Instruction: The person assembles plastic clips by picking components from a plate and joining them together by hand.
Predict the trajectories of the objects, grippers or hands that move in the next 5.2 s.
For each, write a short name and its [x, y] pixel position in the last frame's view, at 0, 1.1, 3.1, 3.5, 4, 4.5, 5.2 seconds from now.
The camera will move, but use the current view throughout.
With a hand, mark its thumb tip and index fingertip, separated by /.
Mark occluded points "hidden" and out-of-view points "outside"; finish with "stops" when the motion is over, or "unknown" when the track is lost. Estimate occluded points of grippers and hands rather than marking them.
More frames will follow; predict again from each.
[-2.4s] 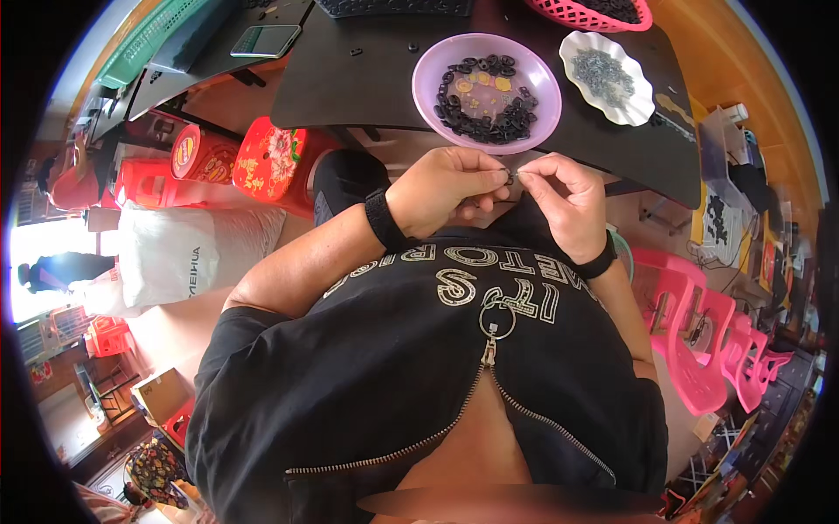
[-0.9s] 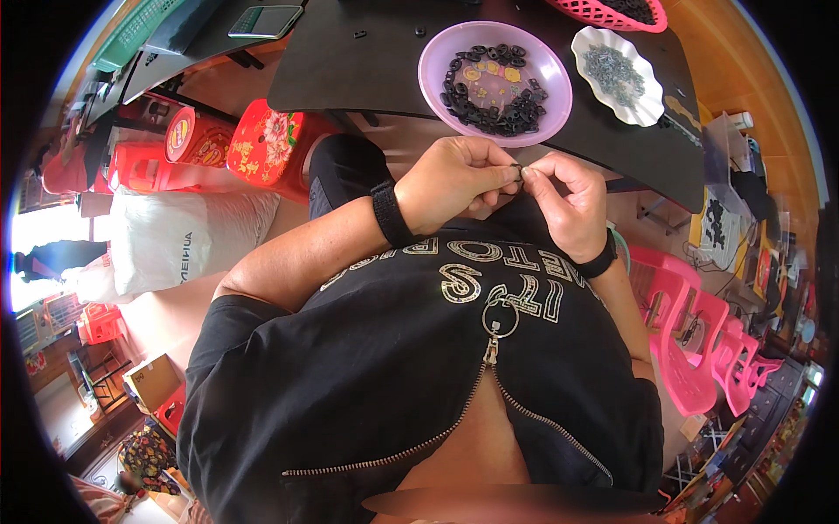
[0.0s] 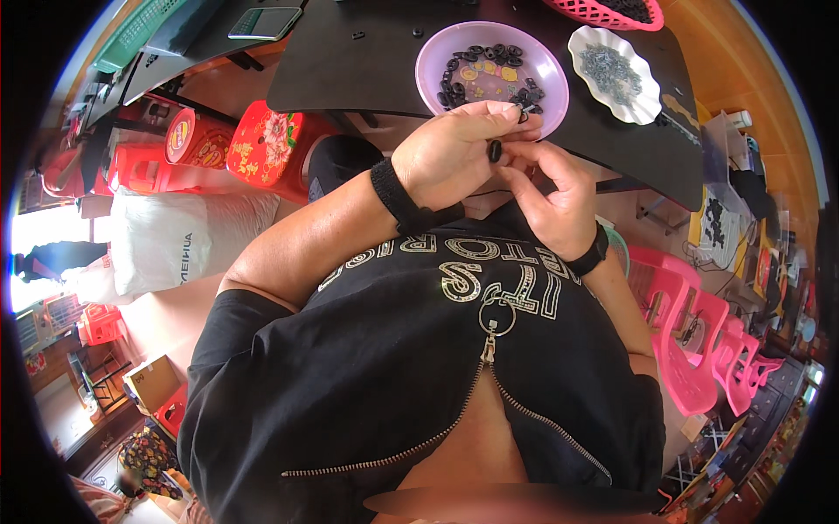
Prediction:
small black clip insert: [522, 117] [531, 141] [528, 143] hidden hidden hidden hidden
black oval plastic clip: [494, 151] [556, 140] [534, 148] [534, 154] [533, 155] [528, 162] [525, 171]
left hand: [512, 112]/[523, 117] [522, 135]/[527, 137] [516, 137]/[523, 141] [521, 143]/[525, 149] [524, 144]/[521, 154] [520, 154]/[522, 160] [489, 125]/[502, 121]
right hand: [506, 173]/[508, 148] [561, 144]/[561, 134] [528, 161]/[534, 129] [523, 166]/[529, 132] [525, 164]/[531, 138] [526, 168]/[530, 143] [531, 175]/[529, 149]

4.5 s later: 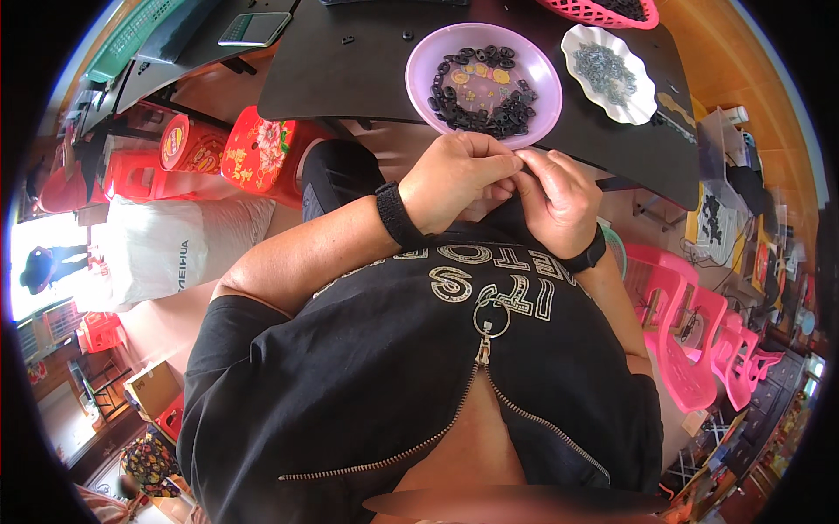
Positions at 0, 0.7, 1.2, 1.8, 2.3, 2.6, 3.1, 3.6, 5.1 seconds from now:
black oval plastic clip: [520, 166] [517, 175] [527, 100] hidden hidden hidden hidden hidden hidden
left hand: [511, 158]/[514, 164] [480, 130]/[493, 125] [476, 144]/[491, 137] [463, 133]/[478, 125] [458, 134]/[474, 125] [446, 112]/[462, 103] [470, 99]/[470, 92] [467, 104]/[468, 96] [483, 112]/[486, 105]
right hand: [518, 173]/[521, 148] [523, 180]/[521, 153] [529, 108]/[528, 87] [510, 125]/[507, 113] [505, 120]/[504, 116] [501, 115]/[502, 113] [502, 114]/[504, 114] [504, 112]/[506, 111] [515, 115]/[511, 110]

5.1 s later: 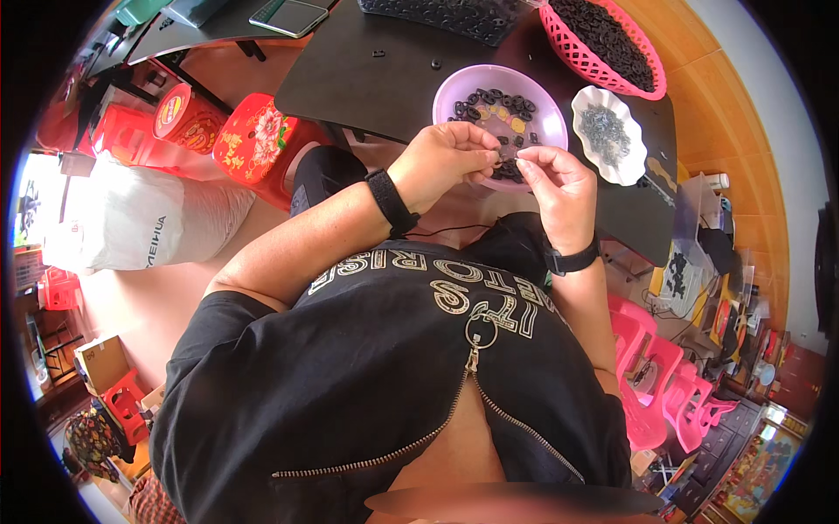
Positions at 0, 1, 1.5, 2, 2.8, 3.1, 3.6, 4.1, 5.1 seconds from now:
small black clip insert: [498, 159] [508, 195] [506, 207] [488, 213] [483, 220] [482, 220] [476, 215] [480, 187] [516, 180]
black oval plastic clip: hidden hidden hidden hidden hidden hidden hidden [525, 131] [535, 170]
left hand: [492, 154]/[496, 147] [501, 195]/[509, 186] [501, 206]/[509, 199] [484, 209]/[491, 204] [481, 219]/[488, 215] [479, 217]/[485, 214] [474, 212]/[481, 209] [478, 185]/[484, 181] [508, 178]/[511, 171]
right hand: [521, 161]/[518, 156] [519, 189]/[519, 191] [514, 198]/[516, 205] [550, 162]/[548, 158] [522, 162]/[528, 158] [537, 131]/[535, 119] [497, 127]/[492, 117] [527, 131]/[521, 126] [546, 169]/[541, 161]

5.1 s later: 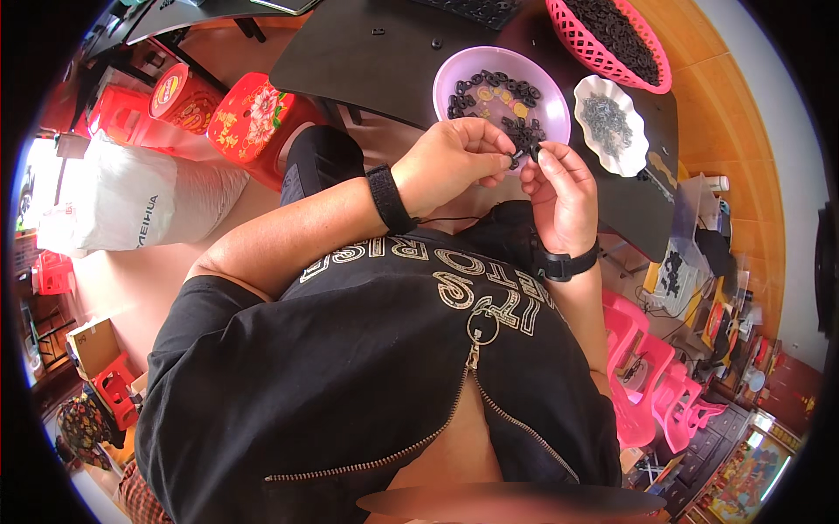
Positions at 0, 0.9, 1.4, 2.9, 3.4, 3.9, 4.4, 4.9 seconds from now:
black oval plastic clip: [535, 153] [516, 156] [512, 158] [508, 162] [505, 164] [504, 167] [502, 172] [503, 179]
left hand: [506, 160]/[510, 152] [500, 169]/[505, 155] [499, 169]/[504, 150] [496, 153]/[501, 151] [499, 158]/[495, 165] [498, 160]/[495, 167] [497, 163]/[494, 170] [499, 169]/[496, 177]
right hand: [546, 153]/[541, 145] [526, 157]/[521, 149] [519, 158]/[516, 149] [500, 176]/[510, 143] [499, 176]/[505, 141] [495, 177]/[504, 145] [489, 181]/[501, 154] [493, 183]/[503, 162]

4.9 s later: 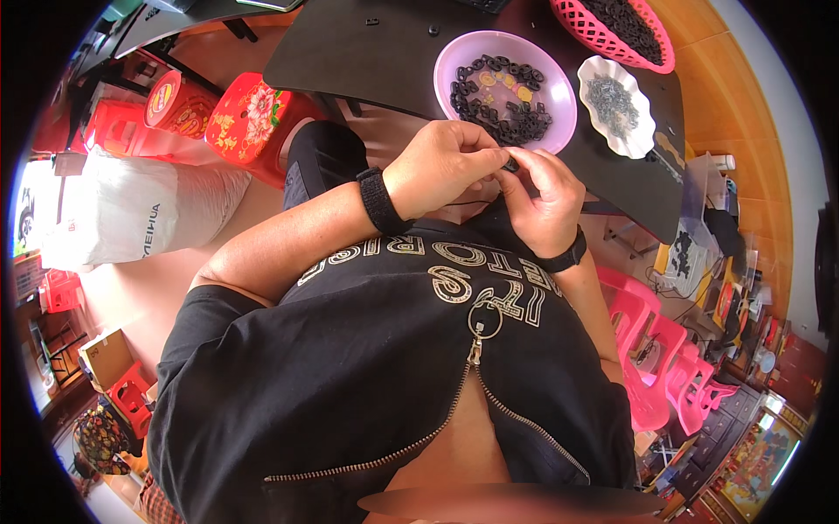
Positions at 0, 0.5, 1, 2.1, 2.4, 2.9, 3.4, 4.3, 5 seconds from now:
left hand: [506, 155]/[504, 164] [504, 154]/[502, 162] [491, 133]/[497, 142] [446, 69]/[445, 49] [444, 73]/[444, 43] [445, 72]/[448, 43] [438, 71]/[446, 40] [436, 73]/[446, 45] [430, 65]/[440, 41]
right hand: [501, 170]/[511, 148] [499, 169]/[505, 144] [503, 167]/[510, 140] [561, 134]/[568, 120] [561, 123]/[571, 103] [517, 99]/[516, 70] [489, 118]/[482, 82] [469, 107]/[460, 91] [573, 113]/[575, 112]

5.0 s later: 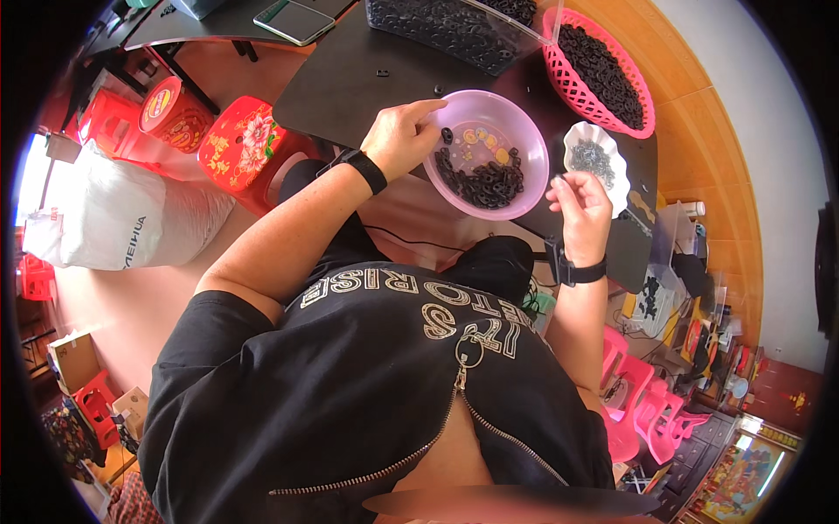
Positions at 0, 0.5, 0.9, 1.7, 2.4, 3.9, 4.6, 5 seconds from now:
left hand: [432, 124]/[444, 101] [426, 120]/[434, 101] [407, 96]/[413, 78] [487, 148]/[479, 148] [493, 149]/[482, 144] [494, 144]/[492, 142] [515, 147]/[519, 146] [515, 244]/[521, 242]
right hand: [557, 180]/[559, 179] [560, 202]/[560, 192] [559, 204]/[555, 193] [555, 205]/[550, 194] unknown

